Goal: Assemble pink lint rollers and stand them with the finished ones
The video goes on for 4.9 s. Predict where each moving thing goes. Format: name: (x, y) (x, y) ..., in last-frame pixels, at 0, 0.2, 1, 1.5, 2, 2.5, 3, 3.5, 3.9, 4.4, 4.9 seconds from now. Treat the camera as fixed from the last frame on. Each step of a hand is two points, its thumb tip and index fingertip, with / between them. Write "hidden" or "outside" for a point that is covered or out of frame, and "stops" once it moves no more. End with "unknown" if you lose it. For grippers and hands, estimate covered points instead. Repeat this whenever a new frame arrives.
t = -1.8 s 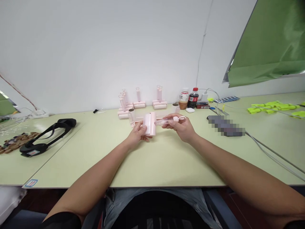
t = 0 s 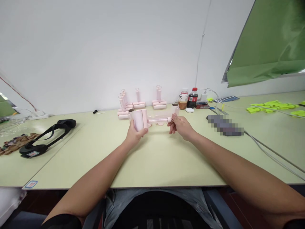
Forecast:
pink lint roller with handle: (151, 120) (151, 120) (155, 117) (146, 100) (139, 103) stops
white adhesive paper roll: (131, 114) (131, 114) (131, 114) (131, 114) (131, 114) (131, 114) (131, 114) (131, 116) (132, 110) (159, 122) (160, 129)
left hand: (148, 128)/(142, 120) (148, 128)/(141, 121) (132, 117)/(150, 122) (157, 135)/(158, 136) (158, 138)/(159, 140) (158, 140)/(159, 140) (158, 139)/(159, 140) (159, 139)/(159, 140) (157, 138)/(158, 137) (155, 135)/(150, 130) (154, 138)/(152, 133)
right hand: (174, 112)/(169, 125) (171, 114)/(169, 125) (159, 119)/(158, 116) (144, 96)/(146, 96) (139, 102)/(141, 102) (138, 102)/(140, 101) (139, 108)/(135, 108) (136, 115)/(131, 113) (136, 106)/(135, 107) (164, 115)/(165, 115) (163, 125)/(163, 124)

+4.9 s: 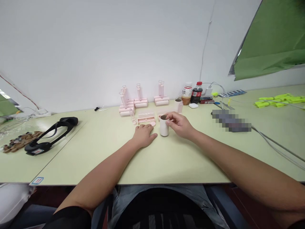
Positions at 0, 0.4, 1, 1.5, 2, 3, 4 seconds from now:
round pink end cap: (153, 124) (154, 135) (152, 128) (153, 125) (158, 127) stops
left hand: (157, 134)/(154, 130) (156, 137)/(156, 130) (154, 127)/(157, 123) (155, 126)/(150, 127) (158, 128)/(155, 128) (163, 138)/(162, 128) (160, 135)/(160, 123)
right hand: (166, 122)/(166, 121) (166, 123)/(165, 123) (161, 131)/(160, 119) (160, 135)/(157, 121) (159, 138)/(153, 126) (159, 137)/(155, 129) (159, 135)/(156, 128)

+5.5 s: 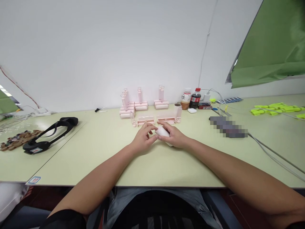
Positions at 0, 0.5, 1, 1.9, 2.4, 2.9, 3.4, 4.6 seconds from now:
white adhesive paper roll: (163, 134) (163, 134) (163, 134) (163, 133) (163, 134) (166, 134) (161, 131) (160, 128)
round pink end cap: (159, 130) (158, 130) (158, 130) (159, 130) (158, 131) (166, 124) (170, 125) (169, 127)
round pink end cap: hidden hidden hidden hidden hidden (146, 137) (144, 133) (150, 130)
left hand: (158, 136)/(158, 130) (158, 136)/(158, 131) (154, 133)/(148, 117) (158, 138)/(159, 129) (148, 133)/(149, 124) (148, 141)/(145, 138) (148, 134)/(141, 135) (155, 134)/(146, 136)
right hand: (158, 138)/(156, 122) (159, 137)/(155, 124) (158, 137)/(156, 124) (158, 138)/(156, 124) (159, 138)/(155, 127) (162, 129)/(165, 124) (163, 126)/(164, 123) (166, 122)/(162, 122)

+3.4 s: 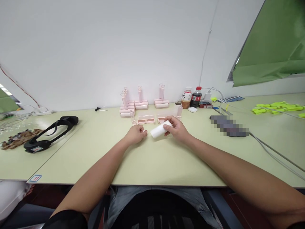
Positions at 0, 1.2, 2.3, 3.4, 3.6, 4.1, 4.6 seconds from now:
white adhesive paper roll: (161, 130) (160, 127) (161, 126) (164, 123) (164, 122) (163, 123) (163, 127)
round pink end cap: (144, 132) (150, 129) (151, 127) (155, 122) (155, 122) (154, 124) (155, 129)
pink roller holder frame: (146, 121) (146, 121) (146, 121) (146, 121) (146, 121) (148, 124) (149, 130)
left hand: (148, 134)/(141, 134) (155, 134)/(146, 135) (152, 132)/(149, 132) (143, 131)/(141, 123) (143, 130)/(140, 127) (145, 127)/(142, 131) (147, 128)/(143, 128)
right hand: (163, 125)/(164, 122) (166, 122)/(162, 121) (167, 121)/(164, 120) (170, 118)/(168, 117) (171, 118)/(168, 118) (170, 118)/(168, 118) (168, 119)/(167, 120)

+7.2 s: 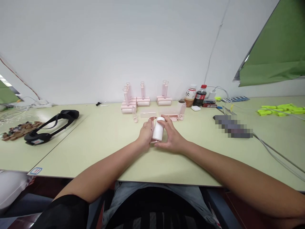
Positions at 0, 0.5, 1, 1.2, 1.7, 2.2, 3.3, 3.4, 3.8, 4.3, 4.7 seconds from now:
white adhesive paper roll: (158, 130) (162, 130) (158, 132) (157, 133) (157, 139) (159, 130) (163, 131) stops
round pink end cap: (156, 140) (161, 142) (158, 145) (157, 146) (159, 149) hidden hidden hidden hidden hidden hidden
pink roller holder frame: (153, 132) (156, 132) (152, 134) (151, 136) (152, 141) (156, 134) (157, 134) (157, 134) (157, 133) (160, 133) (160, 133)
left hand: (150, 118)/(154, 118) (153, 119)/(158, 122) (155, 121)/(154, 119) (154, 122)/(154, 121) (156, 123)/(157, 128) (156, 123)/(152, 125) (159, 132)/(154, 131) (159, 133)/(155, 130) (160, 133)/(154, 130) (164, 134)/(154, 129) (165, 135)/(154, 129)
right hand: (155, 146)/(156, 122) (158, 145)/(161, 124) (155, 150)/(155, 127) (155, 150)/(154, 127) (159, 152)/(151, 126) (158, 139)/(154, 124) (166, 139)/(156, 130) (166, 139)/(156, 130) (165, 138)/(158, 131) (167, 135)/(163, 132) (168, 134)/(165, 132)

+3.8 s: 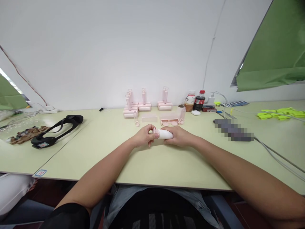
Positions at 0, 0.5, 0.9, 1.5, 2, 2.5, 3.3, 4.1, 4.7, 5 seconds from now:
left hand: (161, 136)/(155, 133) (165, 137)/(155, 132) (166, 138)/(155, 133) (164, 135)/(156, 132) (162, 134)/(158, 130) (162, 132)/(158, 128) (162, 132)/(158, 127) (161, 132)/(158, 127) (146, 120)/(144, 117) (143, 122)/(139, 117)
right hand: (167, 142)/(160, 134) (169, 138)/(164, 136) (169, 138)/(166, 135) (170, 137)/(166, 134) (161, 139)/(163, 135) (161, 140)/(162, 135) (162, 140)/(160, 134) stops

